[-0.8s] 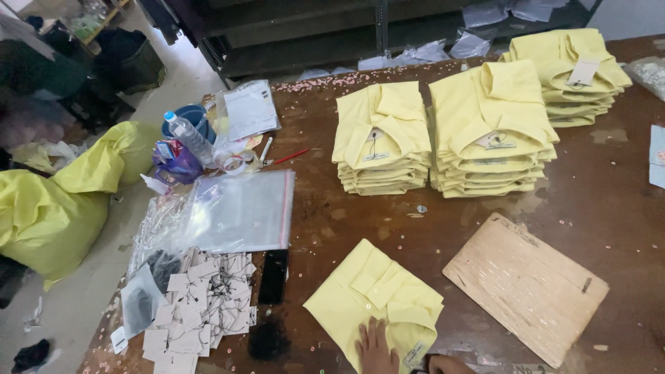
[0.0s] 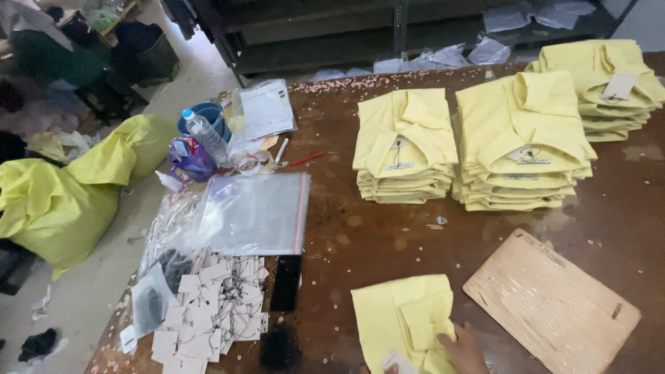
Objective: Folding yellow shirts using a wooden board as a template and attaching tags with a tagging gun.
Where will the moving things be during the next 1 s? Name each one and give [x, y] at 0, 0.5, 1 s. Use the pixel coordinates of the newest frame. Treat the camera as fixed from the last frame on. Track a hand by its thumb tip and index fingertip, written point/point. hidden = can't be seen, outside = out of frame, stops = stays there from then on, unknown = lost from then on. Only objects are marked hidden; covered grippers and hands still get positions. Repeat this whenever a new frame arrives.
folded yellow shirt with tag: [405, 325] [409, 163] [399, 115]
right hand: [440, 332]/[440, 322] [444, 146]/[454, 145] [424, 127]/[429, 129]

